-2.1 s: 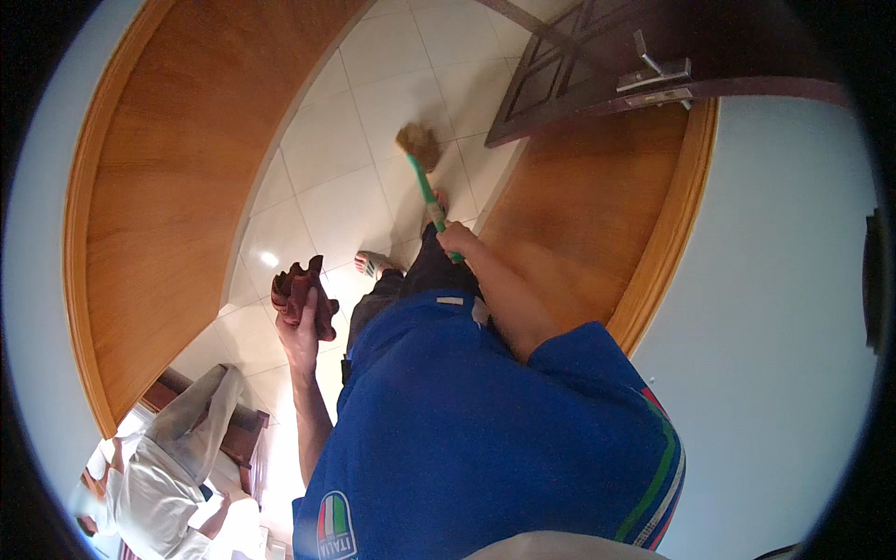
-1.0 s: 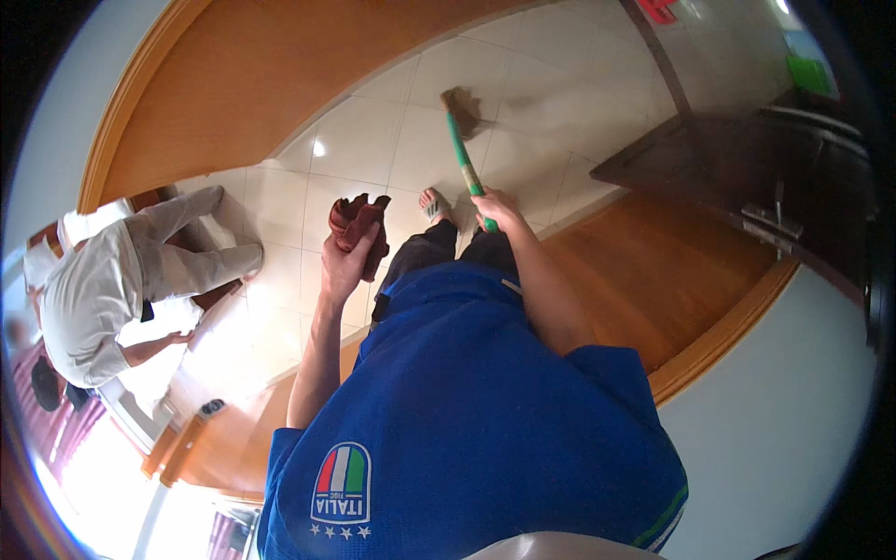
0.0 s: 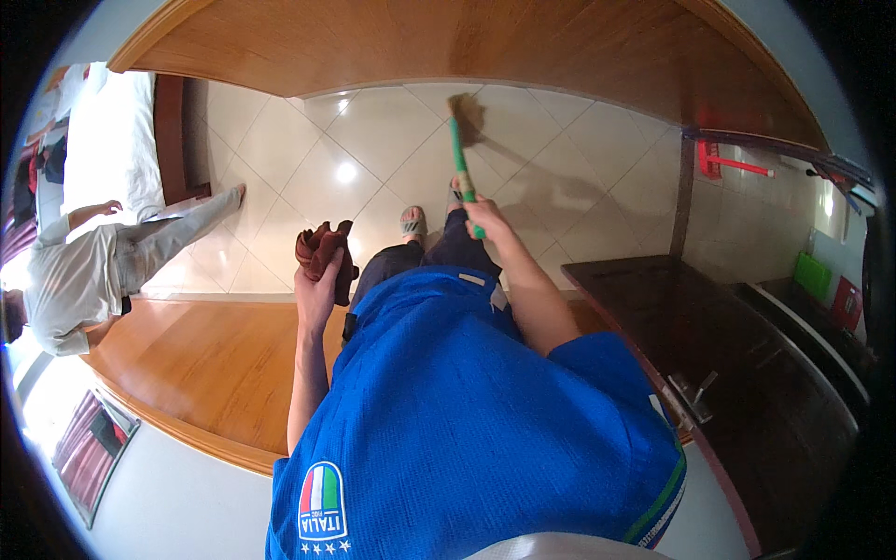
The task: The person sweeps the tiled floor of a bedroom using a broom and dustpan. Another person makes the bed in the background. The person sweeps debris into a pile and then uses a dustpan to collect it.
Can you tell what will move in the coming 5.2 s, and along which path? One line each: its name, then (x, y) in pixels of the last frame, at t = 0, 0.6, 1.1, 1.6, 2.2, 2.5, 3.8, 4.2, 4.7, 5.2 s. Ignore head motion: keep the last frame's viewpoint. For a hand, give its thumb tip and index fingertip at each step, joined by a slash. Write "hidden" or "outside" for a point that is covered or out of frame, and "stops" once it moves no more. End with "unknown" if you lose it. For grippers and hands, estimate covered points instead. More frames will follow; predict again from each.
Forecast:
green-handled straw broom: (461, 158) (473, 149) (424, 129) (356, 151) (279, 146) (330, 130) (319, 175) (291, 266) (340, 154) (330, 162)
dark reddish-brown cloth: (325, 256) (316, 247) (288, 257) (273, 268) (257, 329) (244, 320) (283, 326) (295, 334) (297, 325) (303, 333)
left hand: (340, 250)/(338, 242) (329, 244)/(333, 238) (294, 255)/(301, 249) (275, 260)/(274, 251) (254, 322)/(259, 322) (245, 313)/(251, 308) (281, 317)/(289, 317) (293, 324)/(302, 326) (292, 320)/(303, 319) (299, 327)/(305, 323)
right hand: (465, 203)/(464, 198) (495, 204)/(493, 201) (440, 157)/(442, 163) (423, 168)/(425, 157) (311, 148)/(317, 152) (381, 138)/(387, 145) (380, 159)/(387, 154) (315, 235)/(320, 238) (379, 135)/(386, 129) (380, 147)/(383, 135)

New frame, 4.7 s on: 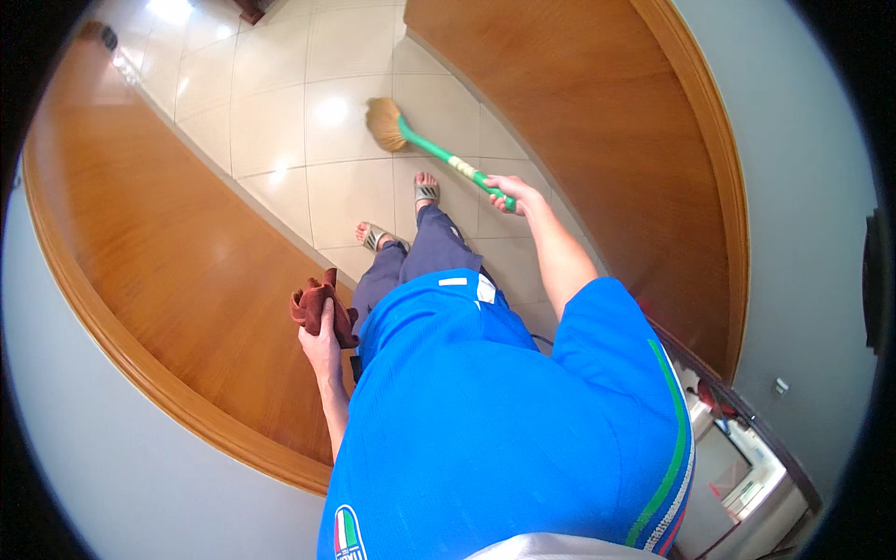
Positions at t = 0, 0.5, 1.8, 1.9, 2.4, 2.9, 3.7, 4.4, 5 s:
green-handled straw broom: (435, 151) (449, 176) (389, 222) (403, 238) (442, 354) (434, 251) (445, 207) (433, 180) (369, 184)
dark reddish-brown cloth: (321, 305) (312, 309) (295, 299) (293, 293) (233, 232) (177, 161) (191, 108) (192, 110) (212, 117)
left hand: (326, 303)/(322, 297) (317, 306)/(315, 297) (304, 299)/(296, 278) (302, 294)/(296, 271) (243, 235)/(251, 214) (181, 163)/(191, 131) (196, 104)/(213, 92) (197, 120)/(216, 99) (218, 124)/(235, 114)
right hand: (485, 183)/(485, 176) (506, 224)/(504, 205) (439, 263)/(436, 237) (450, 288)/(451, 262) (425, 416)/(425, 414) (393, 258)/(392, 260) (412, 259)/(408, 265) (389, 233)/(399, 222) (352, 312)/(375, 283)

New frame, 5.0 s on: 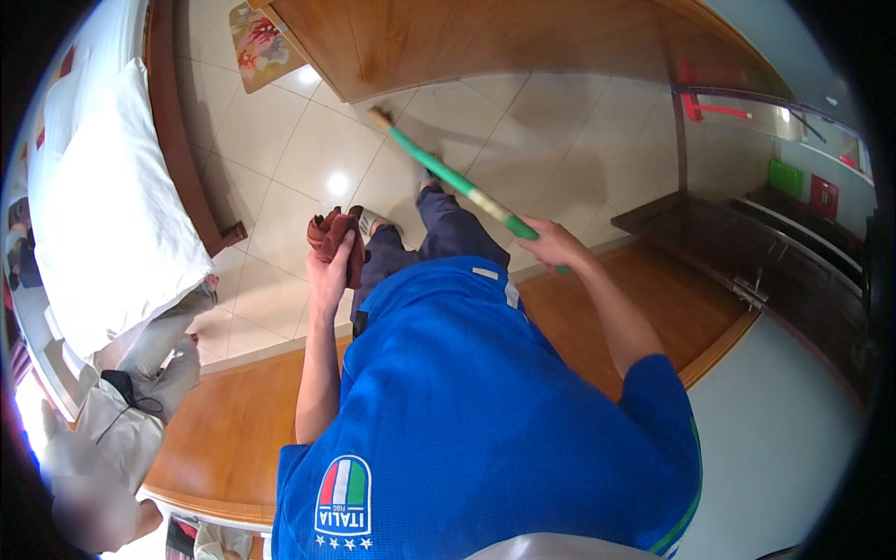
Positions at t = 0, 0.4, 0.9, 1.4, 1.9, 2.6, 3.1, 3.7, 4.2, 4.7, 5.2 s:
green-handled straw broom: (451, 178) (418, 140) (486, 139) (437, 156) (454, 171) (605, 171) (555, 162) (666, 184) (715, 193) (747, 176) (751, 162)
dark reddish-brown cloth: (337, 239) (327, 260) (375, 234) (358, 247) (362, 246) (436, 210) (431, 184) (646, 121) (736, 142) (763, 119) (710, 96)
left hand: (348, 235)/(346, 225) (339, 253)/(325, 240) (389, 227)/(378, 216) (372, 245)/(359, 230) (369, 241)/(365, 229) (445, 213)/(433, 202) (445, 179)/(434, 162) (652, 126)/(646, 115) (741, 137)/(738, 134) (769, 124)/(765, 123) (721, 94)/(709, 78)
right hand: (521, 242)/(512, 218) (468, 168)/(462, 157) (538, 178)/(530, 161) (481, 183)/(477, 176) (511, 211)/(504, 190) (592, 211)/(588, 211) (550, 206)/(547, 204) (650, 222)/(641, 218) (705, 210)/(698, 210) (742, 187)/(736, 187) (755, 182)/(749, 182)

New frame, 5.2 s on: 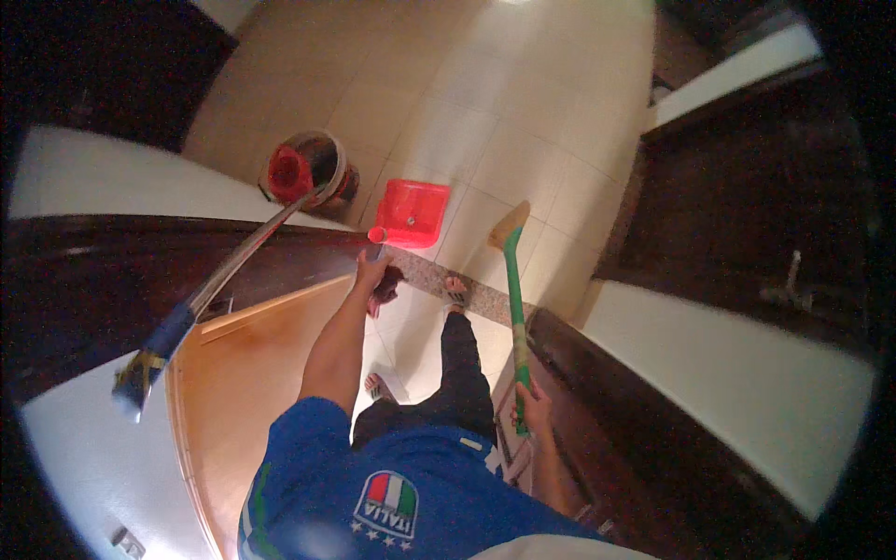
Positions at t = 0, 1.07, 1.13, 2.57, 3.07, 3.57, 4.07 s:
green-handled straw broom: (515, 305) (514, 255) (495, 248) (348, 402) (329, 445) (334, 450) (328, 475)
dark reddish-brown cloth: (386, 287) (391, 372) (383, 392) outside outside outside outside
red long-handled dustpan: (410, 216) (418, 295) (401, 309) (358, 551) (356, 551) (358, 535) (346, 505)
left hand: (394, 248)/(372, 240) (363, 352)/(365, 353) (356, 377)/(356, 374) outside outside outside (340, 537)/(335, 535)
right hand: (519, 379)/(522, 369) (548, 283)/(550, 276) (547, 271)/(549, 263) (356, 408)/(358, 404) (349, 446)/(351, 445) (365, 468)/(363, 462) (365, 502)/(356, 480)

